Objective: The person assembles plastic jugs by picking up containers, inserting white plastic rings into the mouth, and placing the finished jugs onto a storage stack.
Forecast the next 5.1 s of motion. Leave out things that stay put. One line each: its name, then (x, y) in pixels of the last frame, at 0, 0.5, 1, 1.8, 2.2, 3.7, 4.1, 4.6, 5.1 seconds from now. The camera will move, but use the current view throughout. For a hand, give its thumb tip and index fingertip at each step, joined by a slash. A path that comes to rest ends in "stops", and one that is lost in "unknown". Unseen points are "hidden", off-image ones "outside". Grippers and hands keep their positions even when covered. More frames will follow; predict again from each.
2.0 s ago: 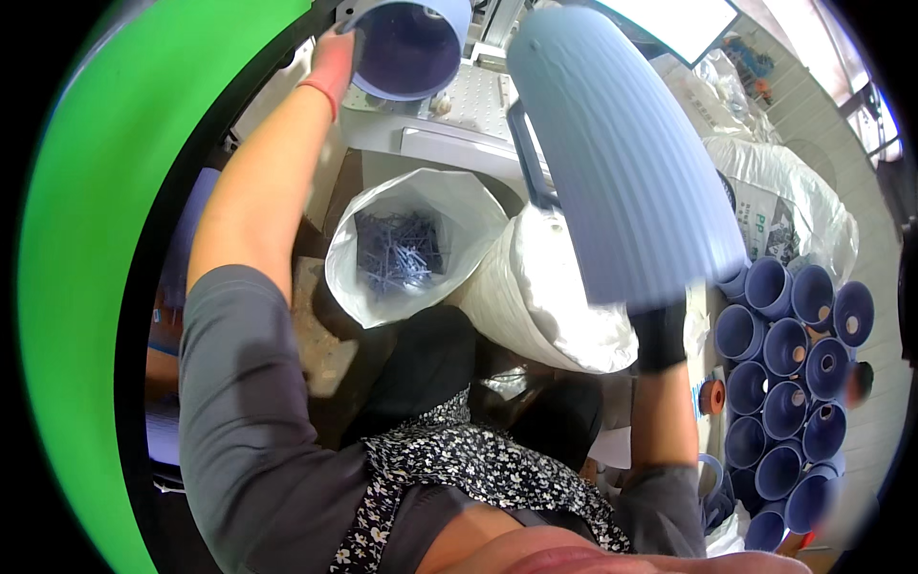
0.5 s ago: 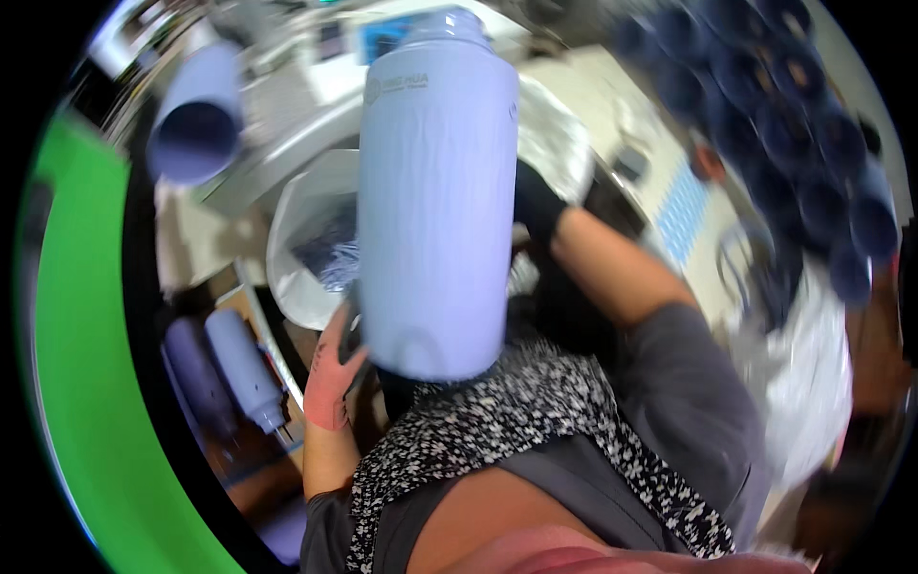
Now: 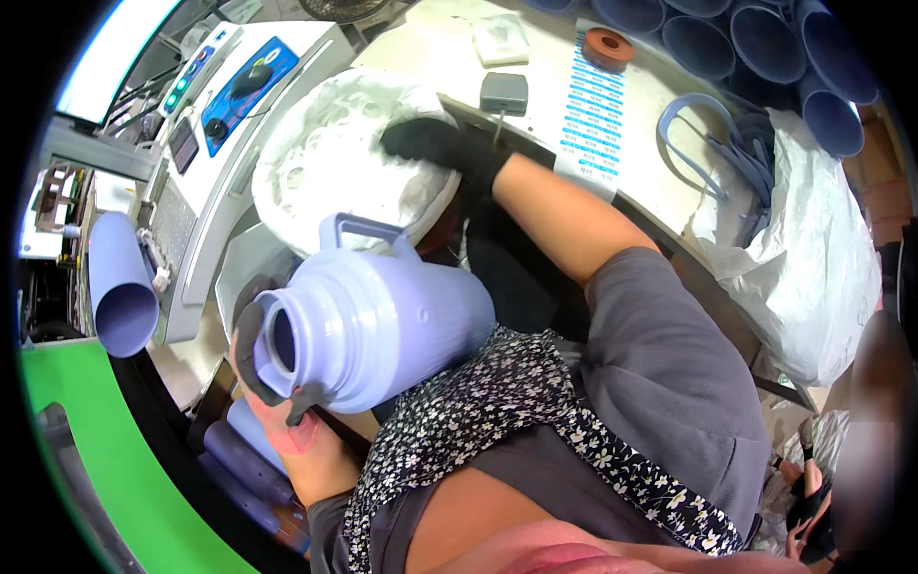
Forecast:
lavender plastic jug: (370, 327) (369, 324) (360, 321) (351, 406) (343, 426) (284, 465) (259, 506) (295, 322) outside
lavender U-shaped handle: (691, 129) (691, 129) (604, 8) (280, 284) (301, 296) (342, 273) (320, 235) (83, 317) (531, 42)
left hand: (314, 391)/(245, 292) (291, 384)/(241, 297) (299, 400)/(244, 350) (412, 417)/(338, 411) (435, 413)/(381, 377) (366, 301)/(367, 278) (370, 296)/(343, 263) (178, 385)/(149, 360) (343, 321)/(321, 284)
right hand: (399, 153)/(389, 154) (640, 69)/(644, 57) (584, 41)/(577, 24) (343, 255)/(350, 275) (365, 260)/(356, 275) (492, 400)/(426, 332) (483, 392)/(426, 329) (437, 209)/(426, 163) (571, 128)/(564, 103)

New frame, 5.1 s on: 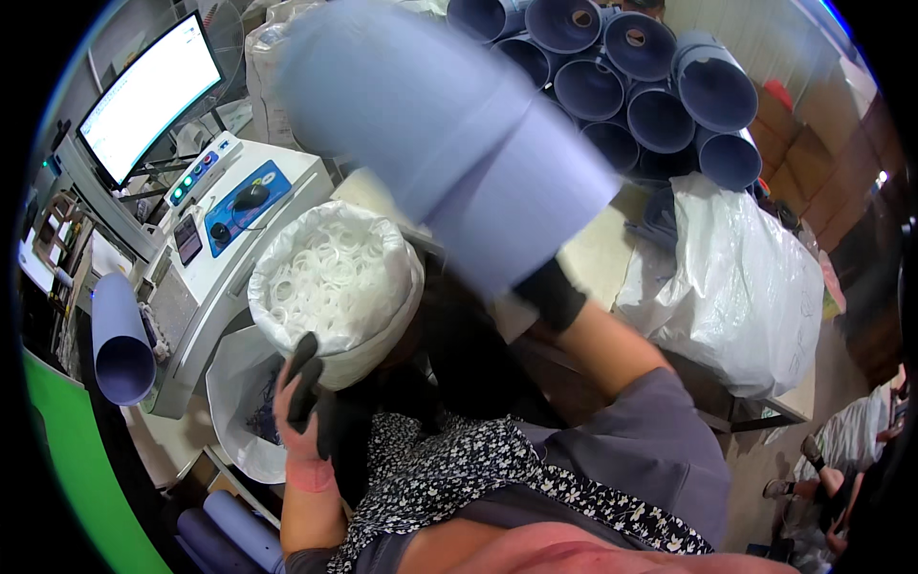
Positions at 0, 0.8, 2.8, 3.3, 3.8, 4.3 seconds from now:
lavender plastic jug: (445, 143) (663, 105) stops
lavender plastic jug: (244, 528) (244, 528) (270, 433) (178, 469) (231, 432) (238, 407)
left hand: (314, 395)/(298, 361) (286, 436)/(285, 424) (221, 508)/(210, 482) (203, 489)/(141, 477) (277, 444)/(213, 407) (185, 440)/(163, 427)
right hand: (497, 241)/(491, 220) (507, 91)/(503, 86) (346, 441)/(326, 417) (318, 385)/(285, 356) (271, 449)/(253, 443) (269, 414)/(250, 388)

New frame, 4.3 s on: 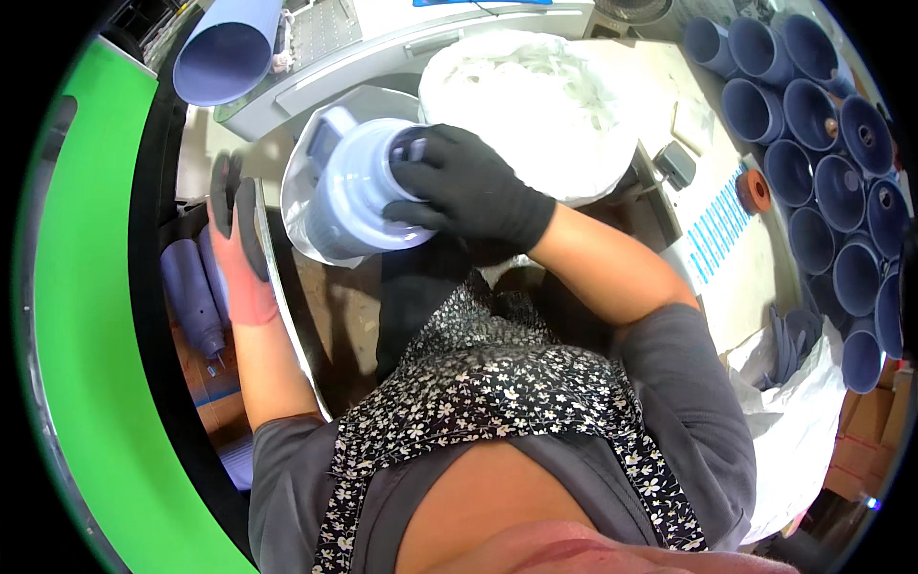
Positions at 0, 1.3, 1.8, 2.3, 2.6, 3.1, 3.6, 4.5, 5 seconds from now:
lavender plastic jug: (366, 187) (369, 198) (361, 203) (331, 224) (332, 226) (409, 209) (408, 221) (398, 225) (257, 244)
white plastic ring: hidden hidden (438, 159) (380, 232) (402, 235) hidden hidden hidden hidden
small blue and white sticker: hidden hidden hidden hidden hidden hidden hidden (552, 169) (444, 198)
left hand: (250, 187)/(228, 159) (390, 240)/(355, 183) (407, 248)/(370, 177) (408, 265)/(362, 184) (422, 266)/(388, 185) (436, 279)/(434, 202) (296, 146)/(311, 147) (295, 124)/(302, 111) (184, 178)/(207, 163)
right hand: (398, 215)/(394, 173) (543, 141)/(549, 137) (461, 157)/(466, 137) (412, 271)/(387, 250) (445, 273)/(410, 246) (448, 271)/(441, 265) (491, 309)/(485, 300) (570, 176)/(567, 145) (466, 97)/(443, 70)

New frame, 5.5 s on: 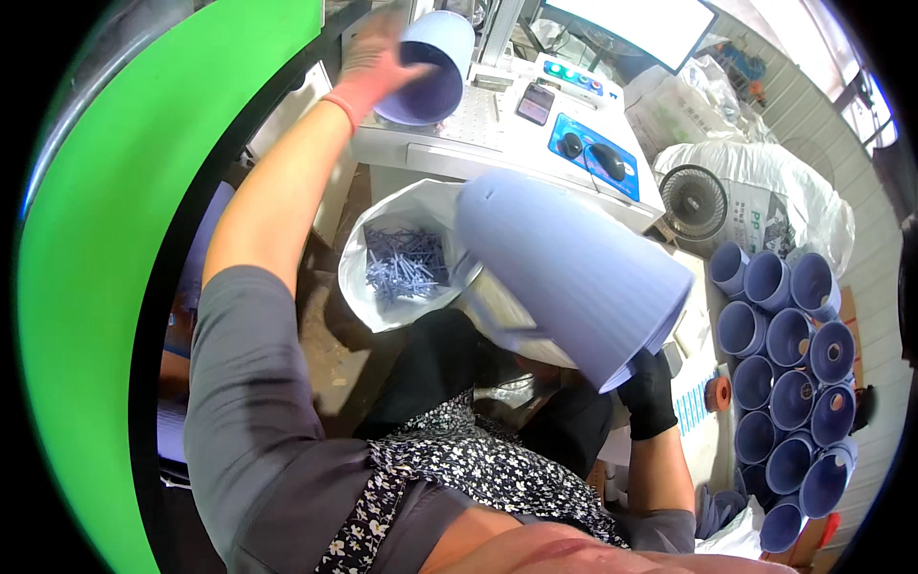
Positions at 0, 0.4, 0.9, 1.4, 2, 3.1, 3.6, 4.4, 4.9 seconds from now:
lavender plastic jug: (427, 67) (352, 54) (206, 199) (325, 206) (488, 357) (511, 368) (507, 379) (509, 378) (504, 392)
lavender plastic jug: (574, 276) (549, 76) (415, 66) (439, 68) stops
small blue and white sticker: (420, 306) (330, 296) (251, 285) hidden hidden hidden hidden hidden hidden
left hand: (427, 62)/(404, 10) (303, 80)/(316, 77) (236, 278)/(219, 256) (327, 307)/(321, 273) (486, 388)/(476, 271) (523, 369)/(514, 278) (514, 383)/(500, 279) (502, 397)/(519, 315) (495, 425)/(522, 339)
right hand: (628, 344)/(626, 320) (589, 130)/(586, 124) (449, 98)/(456, 92) (439, 147)/(454, 137) (543, 323)/(540, 310) (664, 329)/(654, 331) (644, 393)/(641, 388) (698, 477)/(712, 472) (691, 442)/(695, 437)

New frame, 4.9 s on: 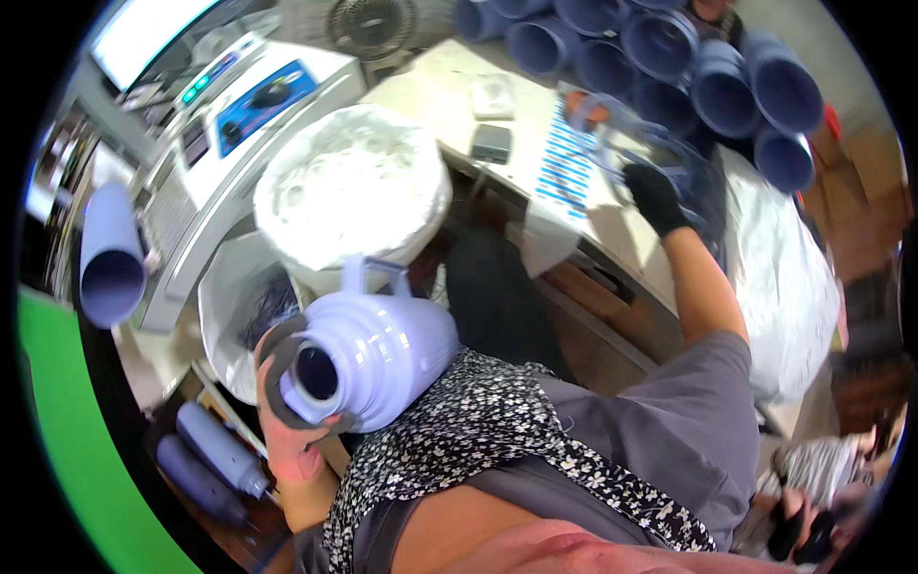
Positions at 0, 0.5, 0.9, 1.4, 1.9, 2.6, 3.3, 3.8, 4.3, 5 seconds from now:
lavender plastic jug: (370, 359) (351, 353) (334, 341) (360, 375) (323, 399) (381, 378) (445, 348) (302, 340) (466, 130) (646, 25)
lavender U-shaped handle: (610, 122) (291, 236) (228, 186) (343, 453) (286, 250) (300, 287) (364, 257) (157, 239) (510, 180) hidden
lavender U-shaped handle: (638, 143) (359, 211) (356, 202) (330, 218) stops
left hand: (353, 418)/(295, 339) (349, 384)/(218, 308) (327, 365)/(199, 321) (376, 431)/(301, 370) (328, 448)/(206, 410) (431, 474)/(339, 377) (351, 321)/(345, 292) (310, 354)/(279, 313) (342, 332)/(309, 273) (281, 378)/(269, 360)
right hand: (620, 180)/(620, 171) (419, 305)/(391, 284) (327, 211)/(302, 198) (324, 308)/(282, 255) (348, 253)/(325, 260) (370, 267)/(354, 294) (446, 240)/(425, 247) (439, 224)/(425, 220) (492, 242)/(485, 220) (640, 43)/(647, 31)

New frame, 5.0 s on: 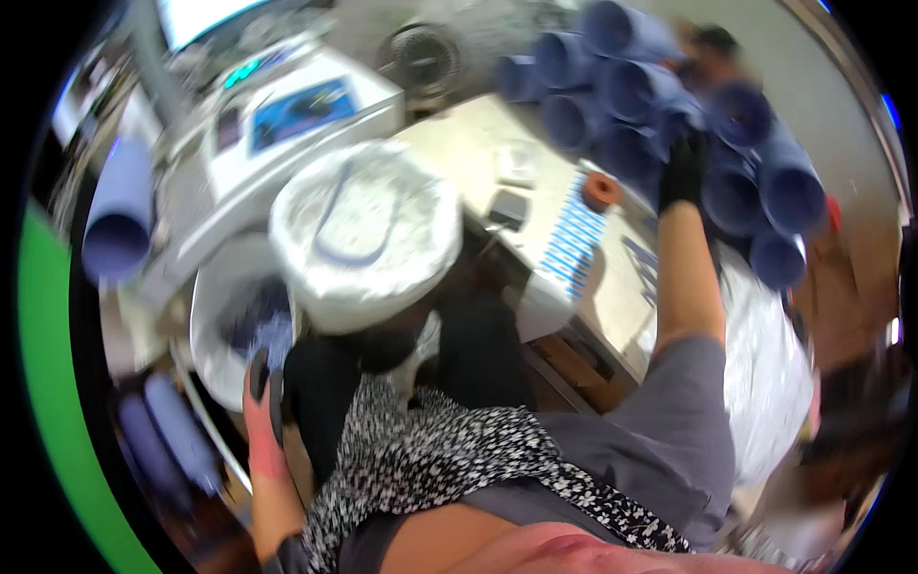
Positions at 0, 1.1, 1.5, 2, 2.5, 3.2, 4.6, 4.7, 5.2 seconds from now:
lavender plastic jug: (182, 432) (177, 390) (203, 402) (199, 339) (241, 335) (233, 303) (234, 362) (232, 362) (244, 356)
white plastic ring: hidden hidden hidden hidden hidden hidden (316, 361) (286, 350) (303, 348)
left hand: (274, 372)/(265, 352) (192, 432)/(199, 421) (216, 453)/(190, 442) (130, 393)/(115, 350) (289, 344)/(220, 289) (257, 334)/(182, 293) (320, 372)/(286, 306) (315, 368)/(271, 295) (325, 377)/(294, 307)
right hand: (673, 142)/(681, 132) (432, 291)/(428, 278) (320, 353)/(303, 291) (378, 299)/(392, 234) (276, 360)/(254, 346) (383, 204)/(381, 202) (341, 374)/(322, 361) (322, 379)/(304, 363) (337, 366)/(317, 362)

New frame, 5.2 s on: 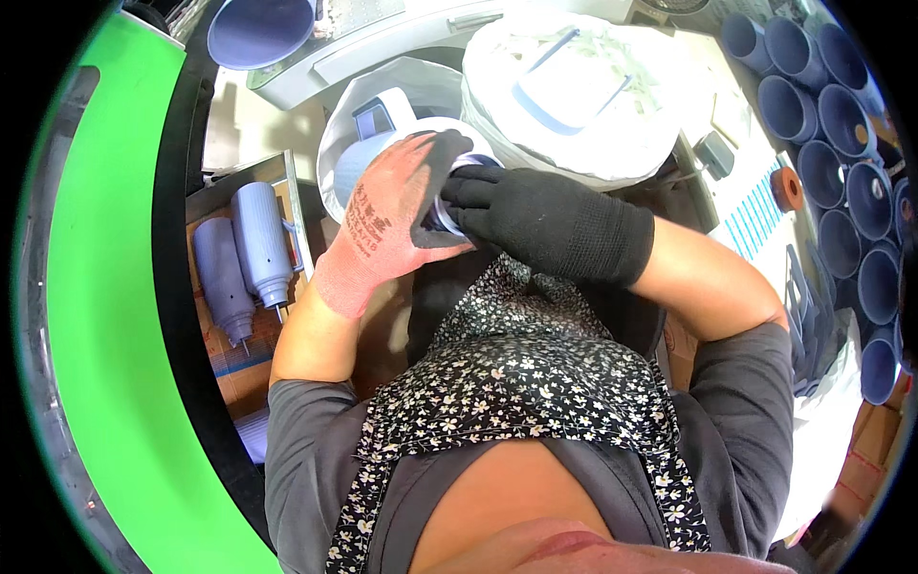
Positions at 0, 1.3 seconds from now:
left hand: (467, 241)/(461, 146) (331, 113)/(338, 115)
right hand: (488, 233)/(463, 220) (572, 281)/(561, 257)

